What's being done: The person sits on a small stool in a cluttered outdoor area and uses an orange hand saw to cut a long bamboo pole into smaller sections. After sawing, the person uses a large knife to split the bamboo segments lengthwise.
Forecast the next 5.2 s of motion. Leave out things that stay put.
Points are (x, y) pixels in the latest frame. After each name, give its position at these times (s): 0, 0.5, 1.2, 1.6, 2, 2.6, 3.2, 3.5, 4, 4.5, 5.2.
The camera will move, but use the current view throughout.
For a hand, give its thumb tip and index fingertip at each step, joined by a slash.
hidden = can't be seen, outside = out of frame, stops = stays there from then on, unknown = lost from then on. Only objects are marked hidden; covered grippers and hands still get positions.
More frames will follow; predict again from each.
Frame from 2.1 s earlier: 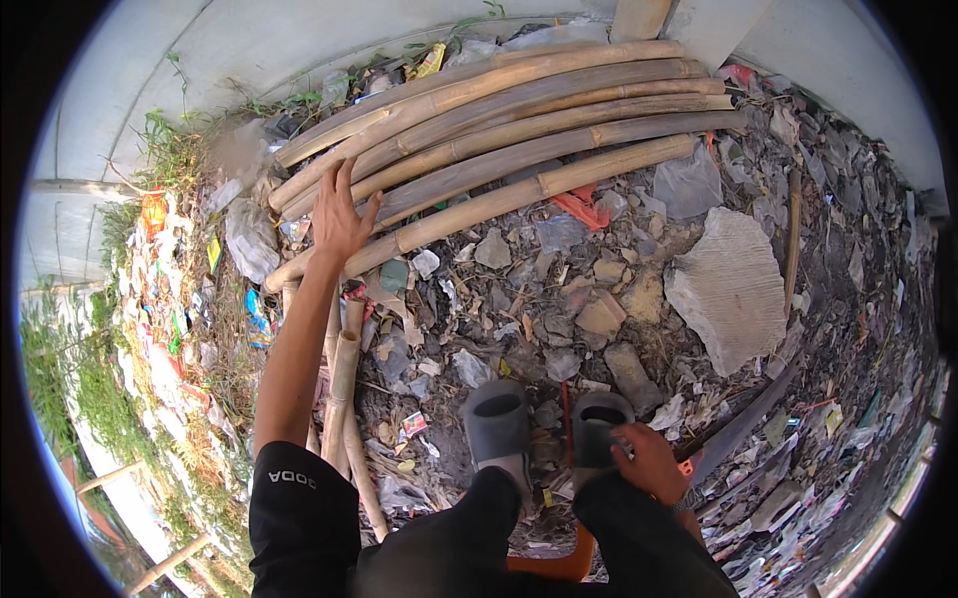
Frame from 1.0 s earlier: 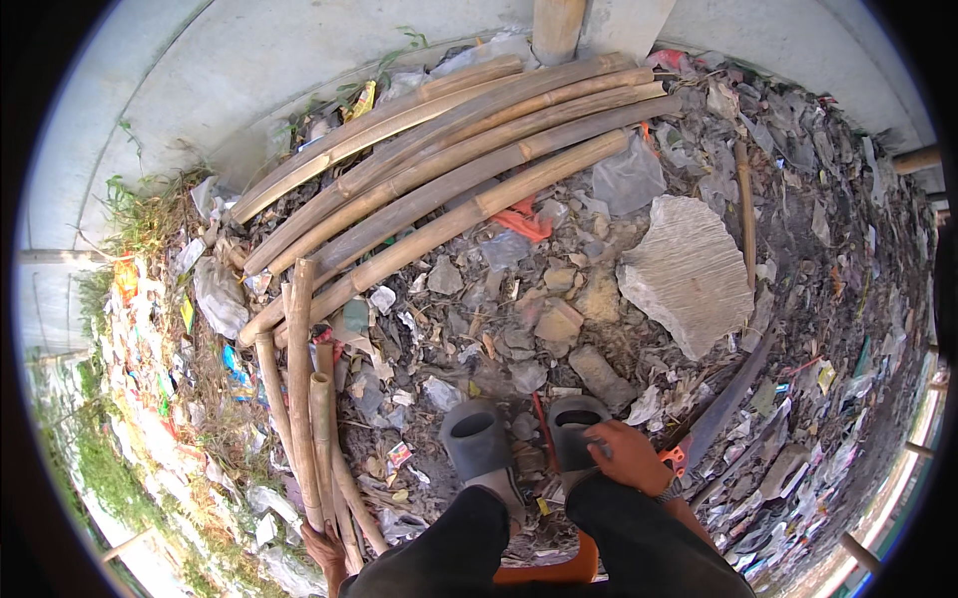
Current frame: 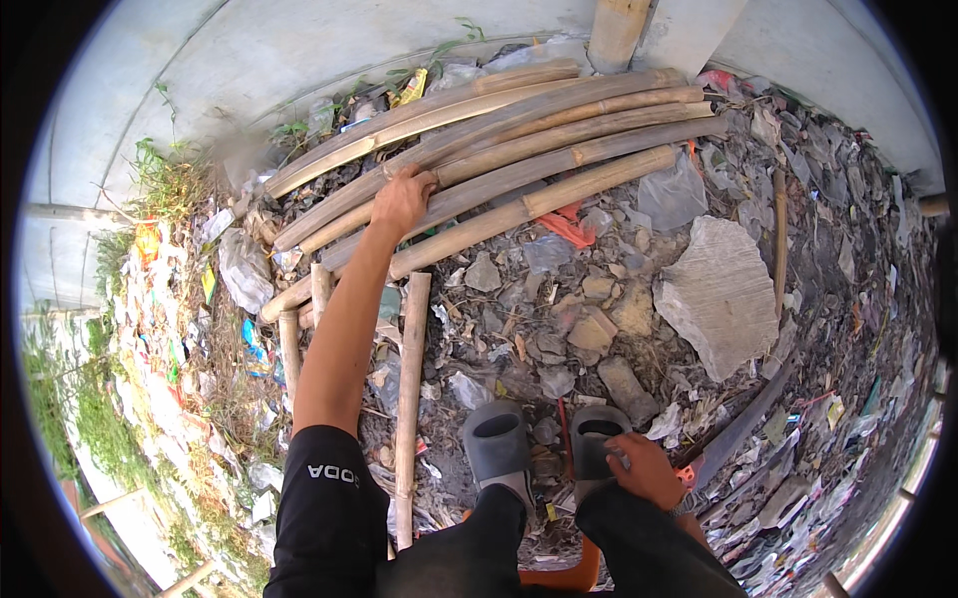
tan round bamboo pole: (486, 160) (484, 163) (486, 134) (448, 161) (380, 253) (387, 455) stops
thick brownish bamboo pole: (506, 217) (506, 217) (506, 217) (506, 217) (506, 217) (506, 217) (498, 211) (515, 189) (420, 96) (134, 158) (374, 425)
left hand: (435, 192)/(429, 177) (431, 195)/(430, 163) (421, 196)/(413, 172) (401, 185)/(442, 202) (367, 445)/(354, 431) (381, 458)/(363, 439) (480, 237)/(475, 205) (476, 220)/(475, 179) (383, 53)/(426, 68) (102, 120)/(201, 88) (350, 442)/(340, 432)

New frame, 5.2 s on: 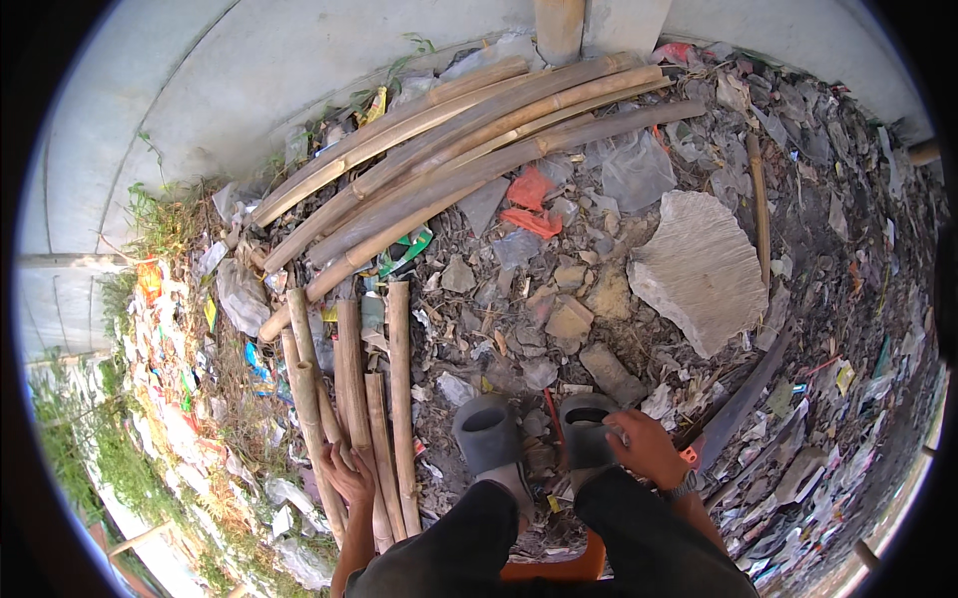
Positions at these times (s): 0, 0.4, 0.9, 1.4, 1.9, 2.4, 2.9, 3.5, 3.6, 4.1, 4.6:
thick brownish bamboo pole: (355, 404) (355, 404) (355, 404) (355, 404) (355, 404) (355, 404) (355, 404) (363, 383) (357, 402) (281, 218) (353, 124)
light tan bamboo pole: (412, 221) (413, 212) (462, 199) (173, 208) (103, 338) (318, 369) (346, 427) stops
left hand: (353, 448)/(343, 440) (426, 233)/(417, 209) (424, 239)/(423, 204) (148, 137)/(134, 102) (66, 294)/(65, 227) (356, 452)/(336, 444) (368, 452)/(353, 437) (369, 404)/(345, 386) (368, 410)/(344, 386) (314, 233)/(260, 154) (394, 109)/(407, 68)
right hand: (611, 439)/(610, 425) (600, 448)/(599, 434) (609, 448)/(608, 434) (605, 446)/(603, 432) (608, 441)/(608, 427) (635, 439)/(633, 426) (608, 446)/(606, 432) (603, 441)/(602, 426) (605, 444)/(604, 429) (616, 440)/(616, 425) (614, 445)/(614, 430)

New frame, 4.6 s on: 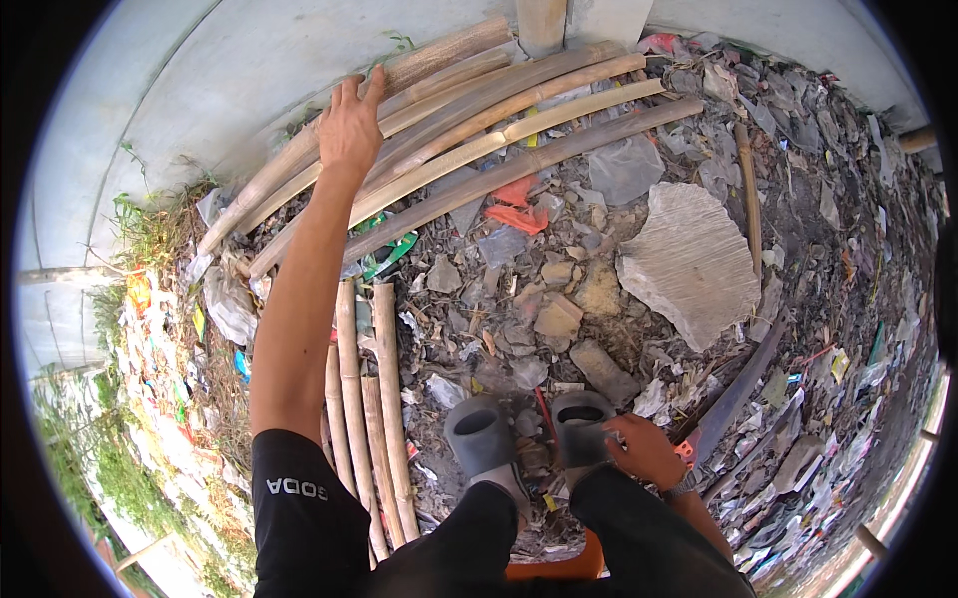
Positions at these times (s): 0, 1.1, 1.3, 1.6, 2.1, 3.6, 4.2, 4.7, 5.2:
thick brownish bamboo pole: (337, 126) (353, 88) stops
golden brown bamboo pole: (509, 106) (518, 156) (511, 191) (296, 314) (319, 412) hidden hidden hidden hidden
split bamboo strip: (427, 133) (427, 133) (427, 133) (427, 133) (427, 133) (451, 131) (304, 111) (196, 483) hidden
large knife with pinkish handle: hidden hidden hidden hidden hidden (770, 440) (770, 440) (770, 440) (825, 478)
left hand: (378, 109)/(389, 67) (449, 179)/(437, 209) (399, 291)/(405, 306) (320, 466)/(309, 465) (350, 443)/(325, 429) (438, 189)/(440, 168) (292, 80)/(307, 69) (442, 203)/(448, 198) unknown
right hand: (610, 442)/(609, 428) (631, 432)/(629, 417) (613, 432)/(611, 416) (607, 443)/(606, 430) (616, 428)/(616, 413) (706, 409)/(717, 393) (717, 467)/(737, 467) (707, 478)/(710, 486) (754, 495)/(746, 499)

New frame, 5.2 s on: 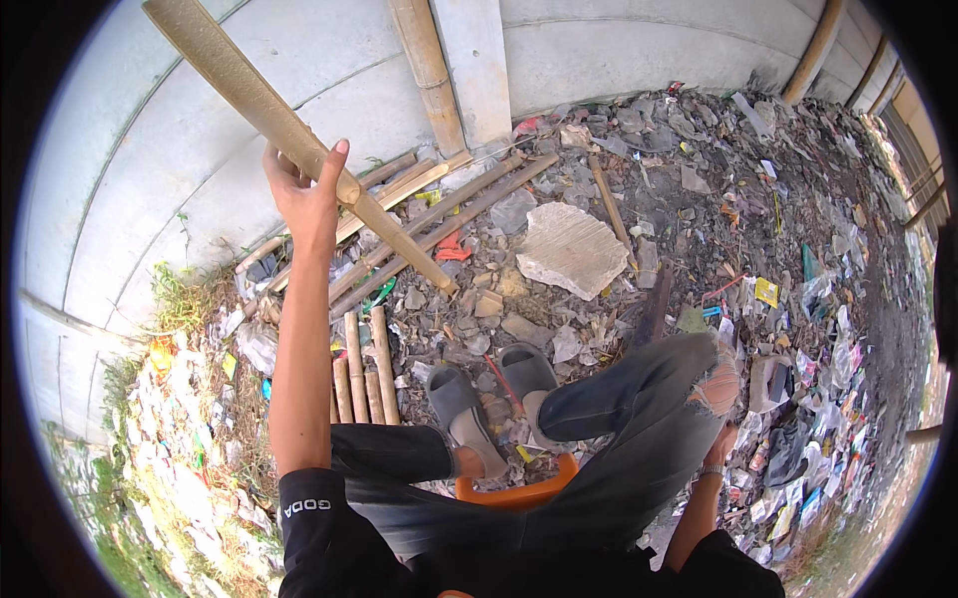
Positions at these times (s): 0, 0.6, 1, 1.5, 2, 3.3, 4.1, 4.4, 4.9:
split bamboo strip: (322, 167) (466, 190) (466, 254) (447, 245) (429, 251) (415, 162) (412, 161) (415, 156) (414, 171)
large knife with pinkish handle: (725, 321) (786, 165) (601, 27) (610, 27) (593, 20) (537, 82) (533, 107) (528, 96) (469, 85)
left hand: (343, 141)/(293, 135) (480, 158)/(496, 153) (494, 265)/(475, 190) unknown
right hand: (720, 412)/(719, 423) (717, 314)/(737, 287) (475, 220)/(557, 194) (451, 176)/(545, 201) (413, 195)/(519, 202) unknown

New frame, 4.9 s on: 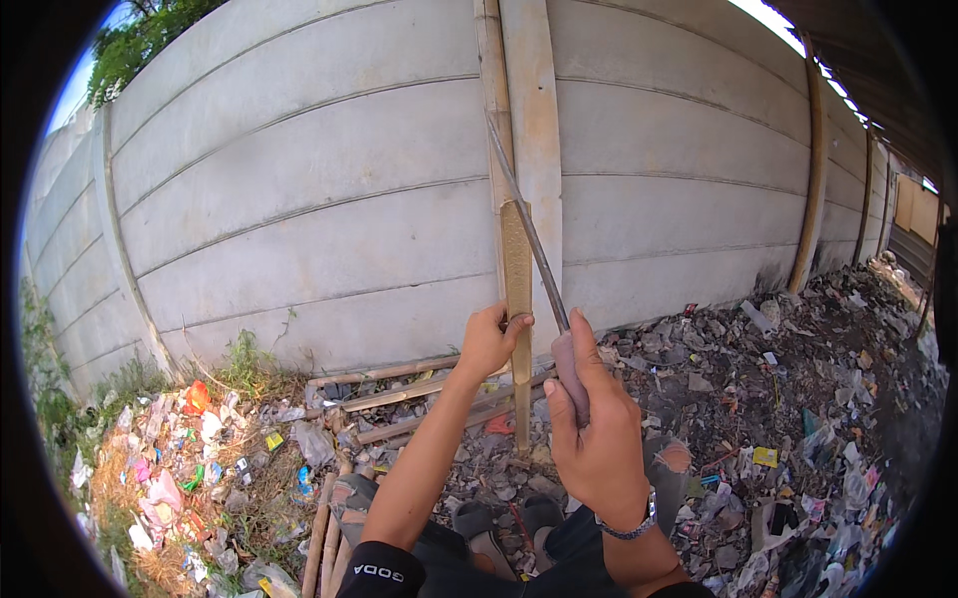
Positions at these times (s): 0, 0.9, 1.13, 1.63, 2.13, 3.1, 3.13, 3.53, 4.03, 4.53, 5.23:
split bamboo strip: (519, 321) (521, 294) (498, 334) (536, 249) (586, 305) (576, 305) (577, 307) (584, 307) (586, 314) (589, 307) (631, 298)
large knife with pinkish handle: (549, 287) (619, 215) (527, 284) (585, 261) (624, 245) (602, 290) (603, 290) (601, 311) (616, 329) (621, 314) (676, 309)
left hand: (530, 316)/(522, 314) (528, 361)/(518, 350) (511, 398)/(496, 386) (523, 285)/(515, 277) (592, 390)/(572, 367) (572, 174)/(559, 173) (570, 173)/(558, 172) (577, 174)/(566, 171) (582, 182)/(573, 179) (588, 184)/(579, 183) (547, 417)/(531, 411)
right hand: (558, 388)/(580, 319) (641, 328)/(658, 232) (545, 367)/(546, 308) unknown

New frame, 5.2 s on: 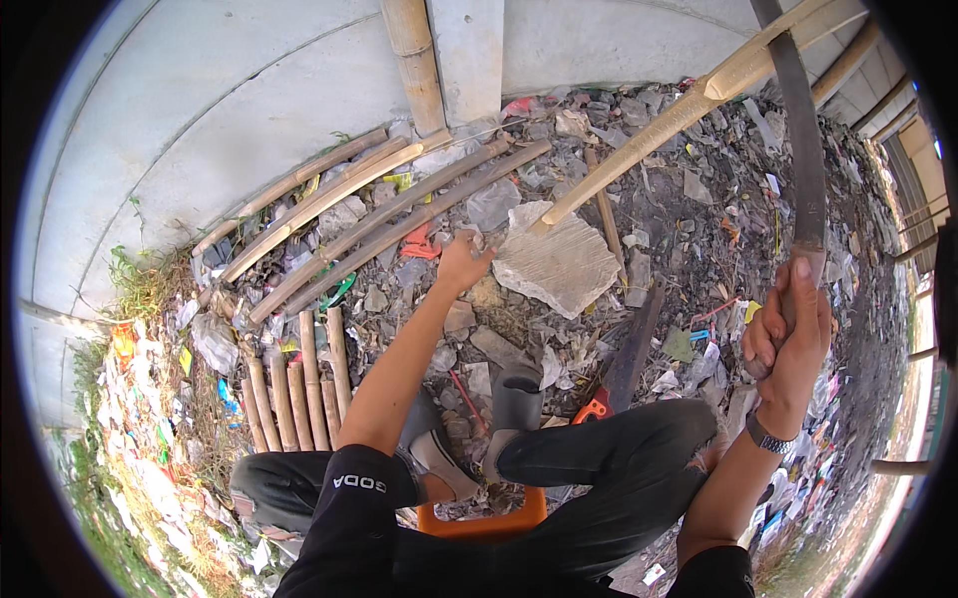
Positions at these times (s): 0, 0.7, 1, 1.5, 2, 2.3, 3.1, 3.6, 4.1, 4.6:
split bamboo strip: (704, 94) (705, 165) (703, 178) (675, 200) (660, 202) (647, 179) (124, 178) (299, 112) (328, 134) (297, 145)
large knife with pinkish handle: (807, 179) (863, 252) (865, 249) (844, 261) (841, 238) (838, 224) hidden (378, 134) (408, 201) (382, 243)
flat ridged concrete slab: (555, 259) (564, 263) (562, 263) (553, 284) (506, 275) (426, 289) (412, 315) stops
left hand: (496, 246)/(471, 229) (547, 228)/(517, 220) (547, 228)/(519, 219) (535, 270)/(510, 258) (498, 277)/(459, 263) (404, 306)/(372, 297) (238, 361)/(237, 350) (261, 416)/(255, 407) (275, 401)/(268, 392) unknown
right hand: (817, 258)/(777, 284) (852, 298)/(829, 266) (846, 304)/(831, 272) (858, 310)/(831, 299) (863, 311)/(830, 281) (824, 286)/(805, 251) unknown

